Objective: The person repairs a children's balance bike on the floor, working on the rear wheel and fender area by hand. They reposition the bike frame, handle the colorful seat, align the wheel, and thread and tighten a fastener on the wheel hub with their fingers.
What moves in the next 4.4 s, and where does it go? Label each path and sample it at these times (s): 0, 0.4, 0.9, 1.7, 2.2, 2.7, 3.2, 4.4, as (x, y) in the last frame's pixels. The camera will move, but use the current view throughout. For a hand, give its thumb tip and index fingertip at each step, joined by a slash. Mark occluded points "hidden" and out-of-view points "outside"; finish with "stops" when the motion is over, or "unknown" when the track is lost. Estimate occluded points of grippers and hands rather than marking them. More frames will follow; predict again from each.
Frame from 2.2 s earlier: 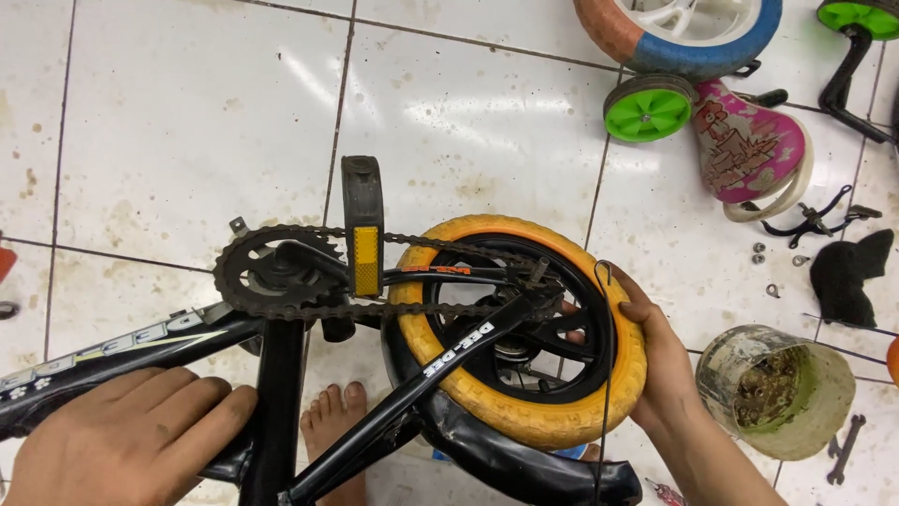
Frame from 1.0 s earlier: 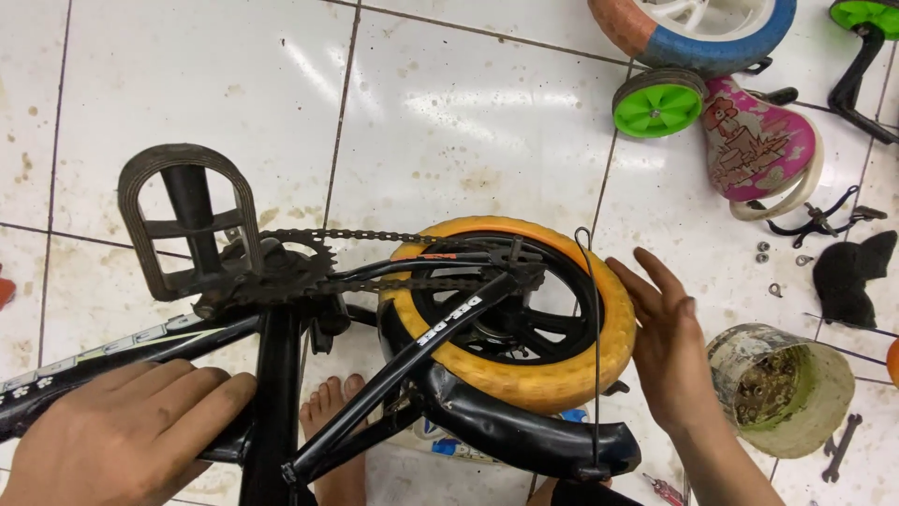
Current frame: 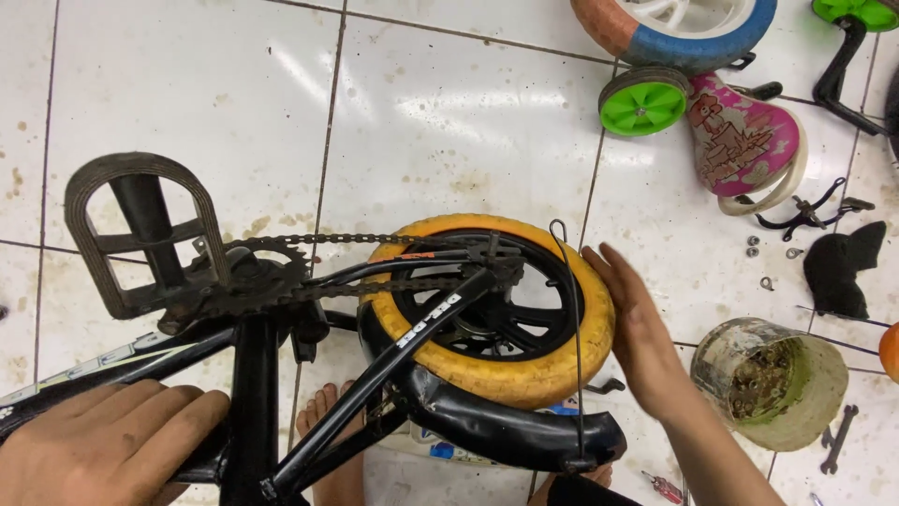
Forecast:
black children's bike with yellow rear tire: (320, 354) (331, 351) (325, 361) (298, 347) (319, 333) (335, 332) (322, 366) (265, 364)
left hand: (197, 462)/(212, 403) (207, 483)/(211, 402) (176, 462)/(168, 393) (187, 434)/(140, 380) (243, 425)/(196, 366) (253, 427)/(227, 355) (250, 420)/(260, 351) (362, 383)/(356, 341)
right hand: (639, 300)/(610, 248) (670, 307)/(642, 262) (672, 275)/(637, 226) (677, 251)/(653, 183) (678, 250)/(669, 189) (675, 284)/(674, 214) (628, 291)/(621, 236) (491, 339)/(422, 283)

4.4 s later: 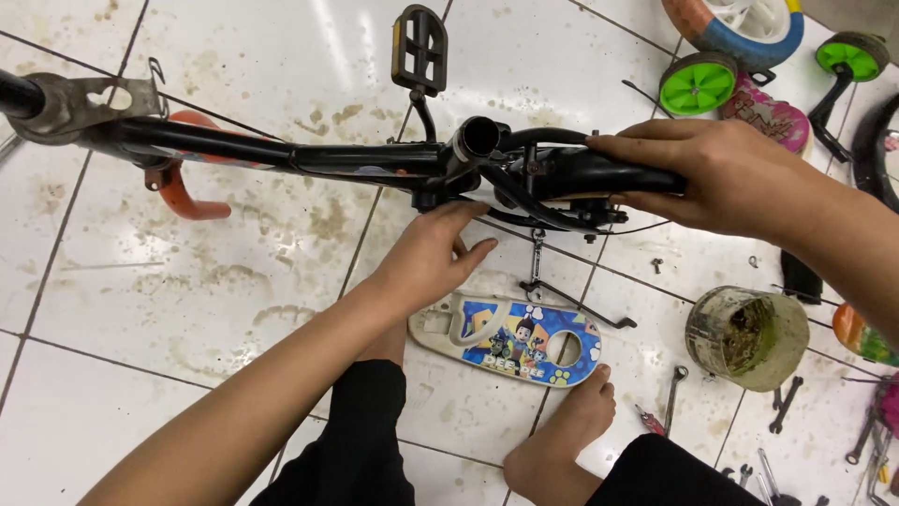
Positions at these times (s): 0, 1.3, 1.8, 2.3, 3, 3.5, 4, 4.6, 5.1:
black children's bike with yellow rear tire: (471, 169) (459, 172) (457, 172) (445, 181) stops
left hand: (485, 244)/(482, 211) (502, 219)/(509, 152) (501, 218)/(513, 152) (497, 221)/(506, 161) (469, 292)/(465, 269) (415, 314)/(385, 325) (401, 326)/(382, 334) (387, 362)/(377, 339) (348, 377)/(340, 357)
right hand: (634, 195)/(597, 141) (612, 205)/(587, 150) (604, 204)/(596, 145) (728, 127)/(692, 108) (799, 245)/(789, 224) (620, 250)/(620, 238) (604, 245)/(600, 229) (641, 308)/(632, 305) (744, 221)/(740, 219)

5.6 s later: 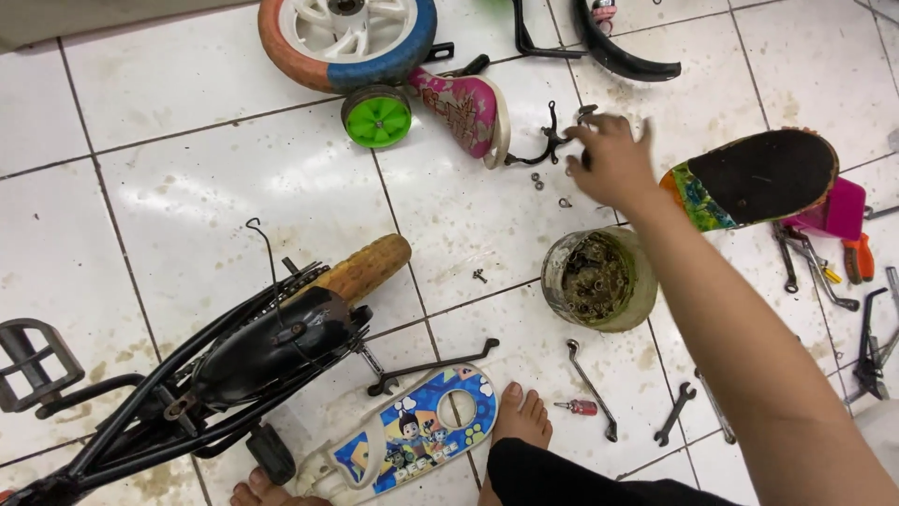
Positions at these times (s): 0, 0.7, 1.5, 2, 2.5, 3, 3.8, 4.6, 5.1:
colorful padded rack seat with metal stays: (749, 180) outside hidden hidden hidden hidden outside (363, 379) (352, 382)
left hand: (506, 389)/(544, 389) (280, 466)/(311, 443) outside outside outside outside/(202, 389) outside outside/(81, 430) outside/(32, 476)
right hand: (570, 163)/(567, 133) (890, 82)/outside unknown

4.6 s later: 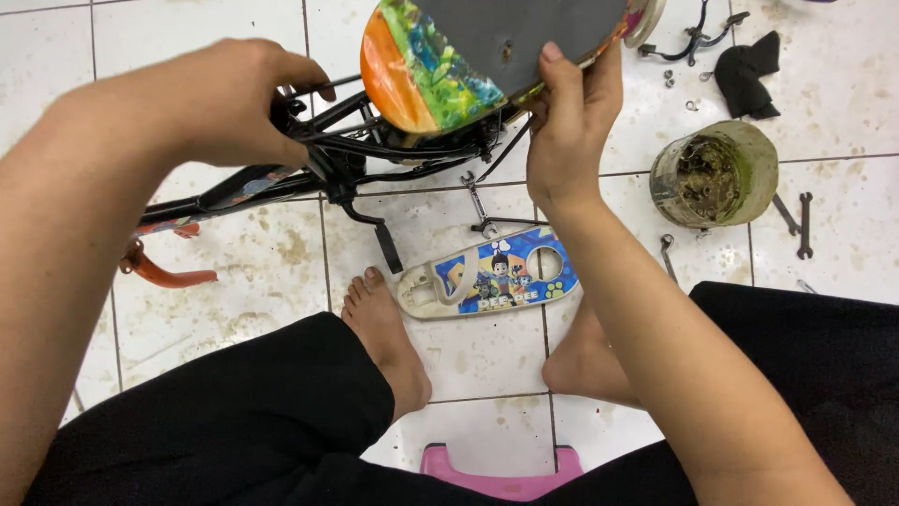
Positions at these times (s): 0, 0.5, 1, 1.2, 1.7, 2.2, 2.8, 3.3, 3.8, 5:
colorful padded rack seat with metal stays: (485, 49) (480, 37) (477, 31) (487, 23) (487, 31) (475, 54) (455, 59) (458, 59) (455, 59) (436, 43)
left hand: (295, 170)/(306, 94) (295, 167)/(282, 102) (293, 160)/(272, 93) (299, 155)/(280, 90) (308, 150)/(287, 114) (294, 151)/(264, 128) (273, 161)/(246, 125) (270, 160)/(250, 112) (284, 170)/(258, 124) (268, 164)/(235, 124)
right hand: (553, 63)/(565, 17) (542, 48)/outside (543, 34)/outside (553, 31)/outside (541, 45)/(546, 10) (532, 59)/(536, 37) (526, 67)/(515, 62) (544, 51)/(527, 50) (539, 48)/(523, 46) (555, 36)/(516, 64)

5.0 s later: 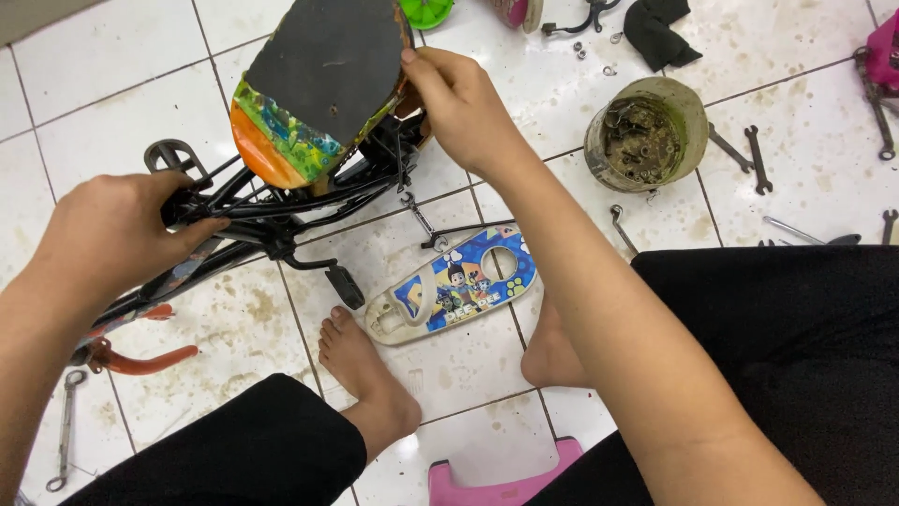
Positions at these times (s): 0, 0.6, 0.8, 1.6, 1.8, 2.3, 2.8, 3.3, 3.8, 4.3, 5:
colorful padded rack seat with metal stays: (320, 87) (331, 75) (335, 69) (324, 73) (329, 70) (319, 63) (333, 71) (338, 73) (346, 74) (341, 72) (341, 64)
left hand: (209, 225)/(173, 197) (282, 234)/(196, 72) (354, 163)/(268, 4) (340, 160)/(298, 19) (342, 159)/(306, 16) (339, 159)/(305, 15) (353, 161)/(306, 19) (350, 162)/(316, 21) (359, 158)/(324, 20) (356, 160)/(314, 22) (352, 164)/(320, 18)
right hand: (408, 61)/(390, 90) (369, 98)/(380, 94) (387, 95)/(385, 79) (427, 201)/(418, 193) (422, 204)/(413, 201) (422, 201)/(409, 204) (423, 197)/(413, 201) (422, 203)/(414, 205) (424, 199)/(416, 201) (437, 200)/(423, 189) (428, 196)/(424, 186)

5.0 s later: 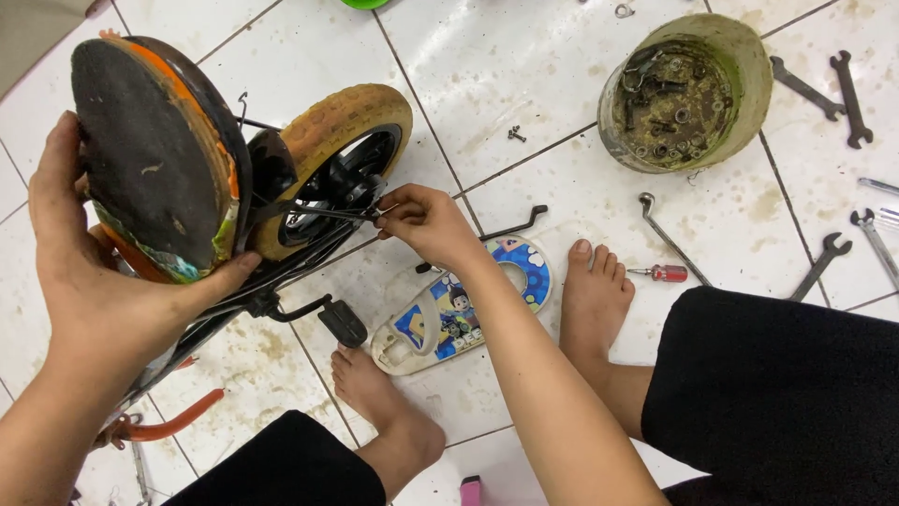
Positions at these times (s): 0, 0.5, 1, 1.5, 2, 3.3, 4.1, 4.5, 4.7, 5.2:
black children's bike with yellow rear tire: (256, 285) (256, 285) (254, 284) (256, 282) (255, 282) (258, 286) (245, 294) (237, 305) stops
colorful padded rack seat with metal stays: (159, 157) (157, 161) (152, 158) (156, 154) (157, 148) (158, 147) (168, 142) (226, 105) (269, 102) (357, 62)
left hand: (240, 266)/(76, 118) (237, 267)/(71, 119) (232, 263)/(70, 117) (234, 261)/(82, 114) (234, 256)/(80, 108) (235, 248)/(77, 109) (249, 246)/(50, 105) (298, 224)/(60, 53) (323, 223)/(96, 47) outside
right hand: (385, 228)/(380, 213) (355, 166)/(363, 135) (272, 159)/(287, 136) (274, 153)/(289, 136) (274, 154)/(290, 139) (279, 159)/(294, 141) (285, 166)/(289, 138) (371, 123)/(353, 122) (447, 55)/(336, 69) outside

